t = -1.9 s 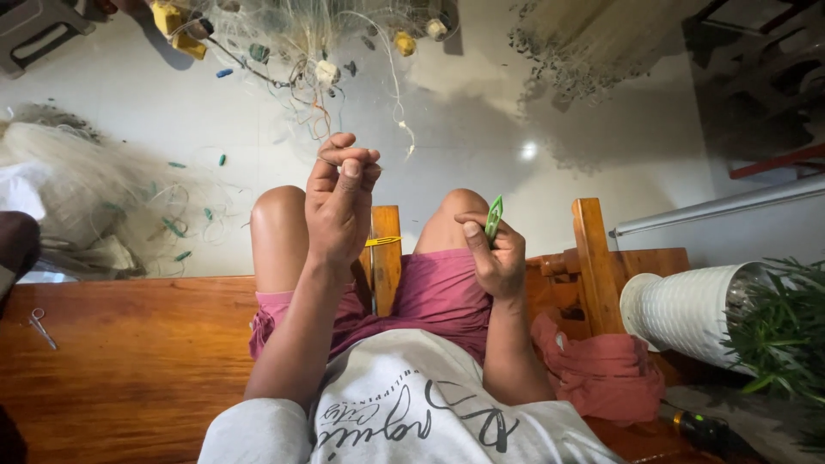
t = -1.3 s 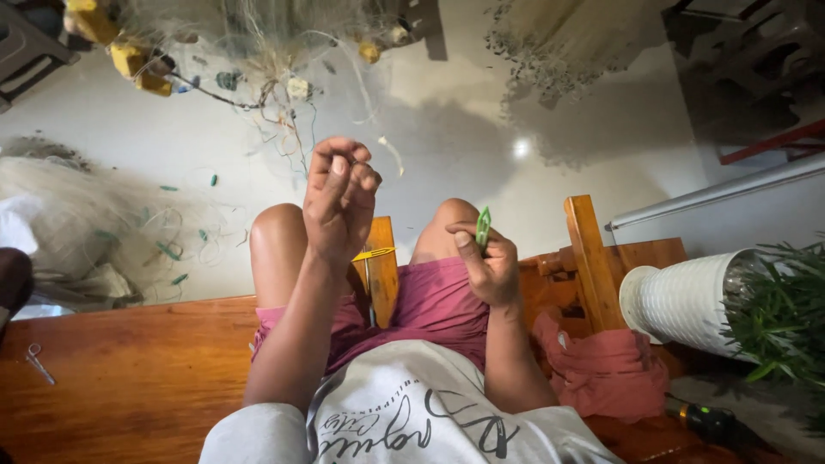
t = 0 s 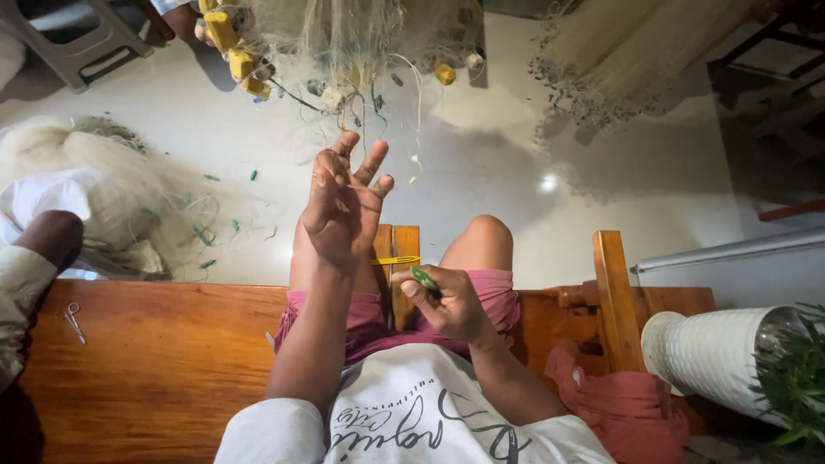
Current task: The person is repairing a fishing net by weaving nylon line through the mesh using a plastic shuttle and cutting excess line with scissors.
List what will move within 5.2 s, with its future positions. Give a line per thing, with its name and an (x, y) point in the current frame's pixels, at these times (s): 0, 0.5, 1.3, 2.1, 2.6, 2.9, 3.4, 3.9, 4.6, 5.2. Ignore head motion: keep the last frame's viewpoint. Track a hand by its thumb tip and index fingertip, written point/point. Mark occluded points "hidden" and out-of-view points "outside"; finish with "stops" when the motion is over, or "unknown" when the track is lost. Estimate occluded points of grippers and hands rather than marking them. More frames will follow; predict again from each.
green plastic netting shuttle: (424, 280) (437, 298) (403, 145) (475, 223) (428, 162) (525, 205) (411, 281) (436, 306) (461, 297) (482, 155)
white nylon line of the fishing net: (415, 157) (418, 157) (385, 138) (413, 153) (420, 120) (426, 146) (431, 150) (427, 157) (422, 168) (420, 157)
left hand: (320, 171)/(336, 184) (400, 191)/(371, 183) (414, 184)/(376, 163) (376, 184)/(377, 162) (382, 177)/(389, 168) (377, 162)/(386, 157) (397, 167)/(380, 164) (392, 180)/(380, 177) (400, 190)/(389, 187) (382, 172)/(394, 175)
right hand: (405, 287)/(393, 282) (420, 299)/(407, 285) (411, 155)/(406, 96) (487, 235)/(487, 242) (423, 177)/(422, 138) (493, 217)/(482, 193) (402, 269)/(390, 256) (415, 293)/(399, 285) (461, 302)/(433, 255) (448, 158)/(454, 149)

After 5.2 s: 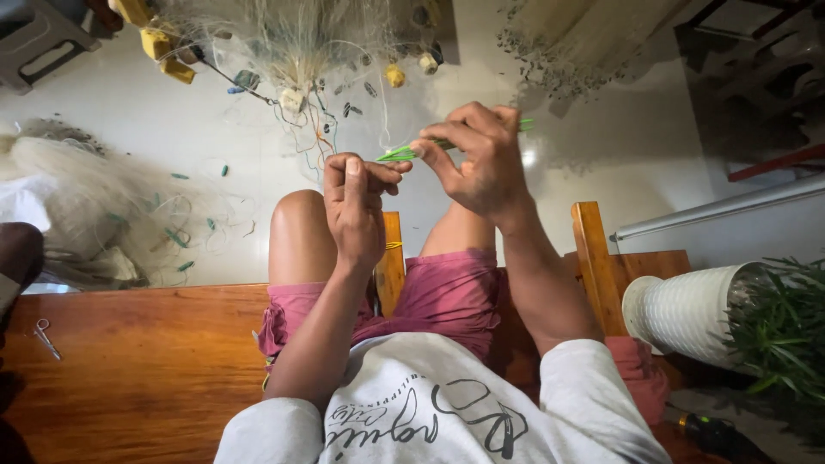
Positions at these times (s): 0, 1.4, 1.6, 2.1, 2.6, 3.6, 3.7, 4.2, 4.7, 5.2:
green plastic netting shuttle: (451, 139) (457, 280) (468, 237) (462, 232) (380, 209) (311, 209) (315, 214) (298, 239) (303, 238) (315, 213)
white nylon line of the fishing net: (388, 144) (360, 129) (373, 126) (378, 149) (375, 135) (367, 124) (373, 128) (365, 144) (380, 150) (378, 141)
yellow plastic netting shuttle: (393, 244) (393, 244) (393, 244) (393, 244) (393, 244) (393, 244) (393, 244) (355, 256) (359, 251) (383, 256)
left hand: (350, 164)/(363, 165) (376, 149)/(355, 156) (340, 147)/(352, 136) (299, 184)/(308, 164) (319, 192)/(325, 173) (283, 173)/(284, 164) (287, 179)/(293, 169) (272, 204)/(275, 197) (277, 201)/(289, 196) (298, 177)/(305, 169)
right hand: (417, 144)/(422, 134) (462, 293)/(452, 295) (474, 252)/(460, 245) (452, 236)/(446, 223) (393, 226)/(386, 200) (386, 263)/(376, 248) (390, 260)/(378, 244) (393, 264)/(383, 242) (386, 260)/(382, 237) (401, 207)/(409, 189)

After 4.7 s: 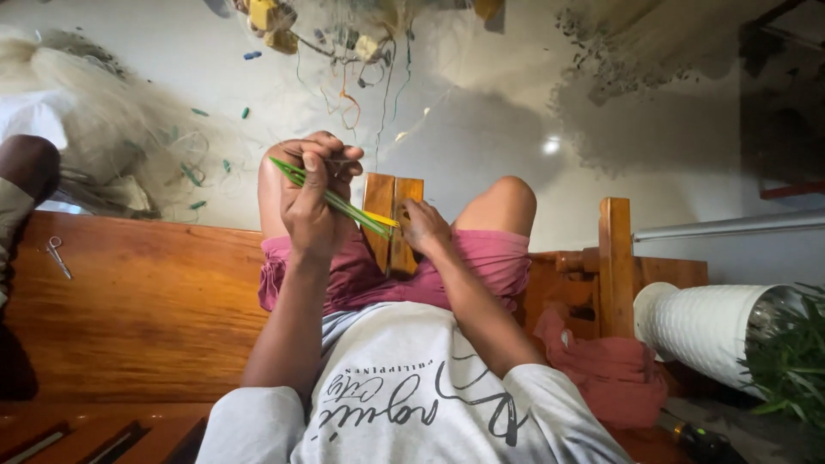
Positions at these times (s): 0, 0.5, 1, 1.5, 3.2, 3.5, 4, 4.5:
green plastic netting shuttle: (330, 197) (346, 173) (408, 145) (458, 140) (567, 162) (489, 151) (533, 147) (631, 198)
scissors with lime-green handles: hidden hidden (260, 308) (260, 308) (193, 251) (353, 181) (409, 103) (337, 166)
white nylon line of the fishing net: (424, 113) (424, 103) (430, 92) (460, 84) (528, 78) (470, 79) (463, 92) (457, 103)
yellow plastic netting shuttle: (382, 219) (406, 229) stops
left hand: (308, 154)/(320, 150) (332, 131)/(341, 123) (415, 132)/(426, 121) (239, 197)/(227, 198) (172, 239)/(194, 253) (289, 122)/(353, 111) (363, 33)/(400, 74) (283, 132)/(330, 153)
right hand: (403, 231)/(403, 207) (435, 179)/(445, 160) (432, 162)/(445, 129) (473, 151)/(470, 155) (579, 164)/(580, 159) (513, 154)/(509, 149) (527, 167)/(556, 132) (602, 181)/(589, 173)

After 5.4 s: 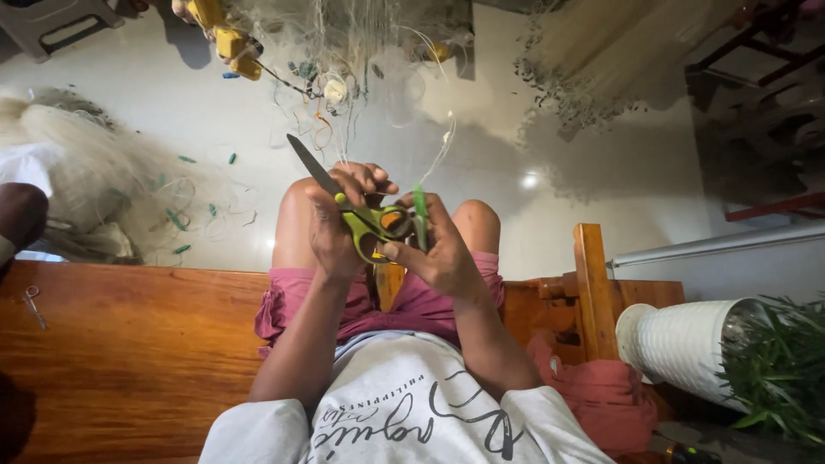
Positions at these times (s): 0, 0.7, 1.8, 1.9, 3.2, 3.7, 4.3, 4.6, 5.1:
green plastic netting shuttle: (420, 217) (410, 227) (492, 181) (482, 180) (463, 169) (450, 169) (443, 174) (443, 175) (453, 178)
scissors with lime-green handles: (351, 206) (374, 227) (464, 173) (457, 173) (448, 173) (433, 170) (430, 175) (429, 178) (442, 177)
white nylon line of the fishing net: (447, 134) (434, 118) (408, 138) (406, 129) (403, 147) (408, 154) stops
left hand: (305, 194)/(357, 204) (340, 184)/(379, 205) (321, 185)/(334, 184) (328, 188)/(332, 189) (368, 202)/(339, 201) (377, 208)/(346, 202) (377, 210)/(347, 205) (379, 213)/(349, 208) (371, 209)/(342, 202)
right hand: (382, 250)/(394, 202) (388, 261)/(383, 212) (477, 183)/(486, 152) (474, 183)/(475, 149) (462, 173)/(460, 144) (450, 170)/(446, 143) (444, 176)/(438, 148) (445, 176)/(436, 149) (449, 179)/(444, 150)

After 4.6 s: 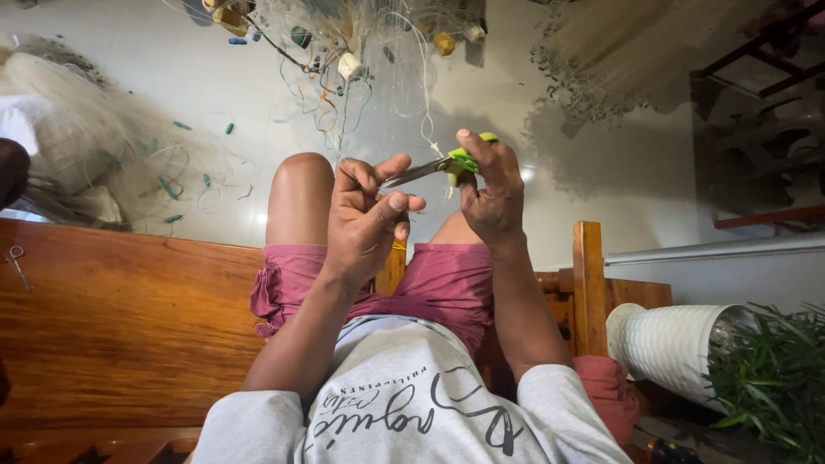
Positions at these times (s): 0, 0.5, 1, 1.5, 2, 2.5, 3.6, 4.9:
green plastic netting shuttle: (465, 161) (475, 165) (465, 155) (484, 190) (473, 221) (471, 219) (485, 228) (477, 217)
scissors with lime-green handles: (446, 164) (460, 164) (454, 155) (462, 191) (472, 208) (470, 206) (482, 216) (473, 204)
white nylon line of the fishing net: (434, 146) (432, 142) (388, 144) (416, 146) (414, 158) (411, 164) (442, 167) (434, 154)
left hand: (400, 196)/(369, 188) (392, 191)/(362, 182) (364, 192)/(353, 157) (394, 210)/(346, 153) (413, 184)/(409, 168) (399, 180)/(398, 176) (406, 235)/(399, 208) (401, 228)/(403, 226)
right hand: (466, 162)/(462, 133) (470, 166)/(469, 136) (423, 173)/(437, 155) (421, 191)/(449, 177) (410, 211)/(448, 197) (406, 213)/(442, 199) (421, 211)/(458, 200) (415, 219)/(447, 201)

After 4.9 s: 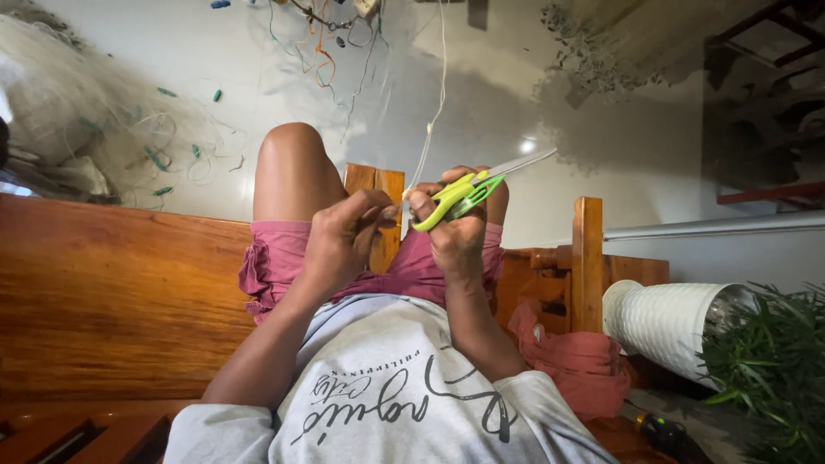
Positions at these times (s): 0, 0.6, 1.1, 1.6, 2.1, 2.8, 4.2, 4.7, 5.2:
green plastic netting shuttle: (476, 197) (473, 213) (489, 224) (622, 298) (597, 291) (441, 214) (422, 179) (490, 165) (500, 162)
scissors with lime-green handles: (472, 183) (469, 191) (479, 220) (657, 292) (587, 283) (428, 213) (405, 184) (479, 152) (490, 146)
white nylon line of the fishing net: (429, 128) (393, 119) (377, 83) (382, 94) (390, 145) (322, 133) (399, 138) (458, 136) (469, 131)
left hand: (393, 209)/(396, 206) (359, 197)/(358, 196) (327, 167)/(327, 167) (311, 156)/(318, 161) (314, 181)/(313, 180) (312, 199)/(307, 193) (388, 226)/(385, 219) (376, 212)/(379, 204) (366, 214)/(360, 208)
right hand: (409, 198)/(444, 179) (409, 208)/(442, 185) (441, 231)/(484, 186) (612, 273)/(693, 264) (588, 272)/(529, 261) (425, 230)/(432, 192) (380, 192)/(402, 162) (428, 164)/(463, 145) (441, 158)/(476, 141)

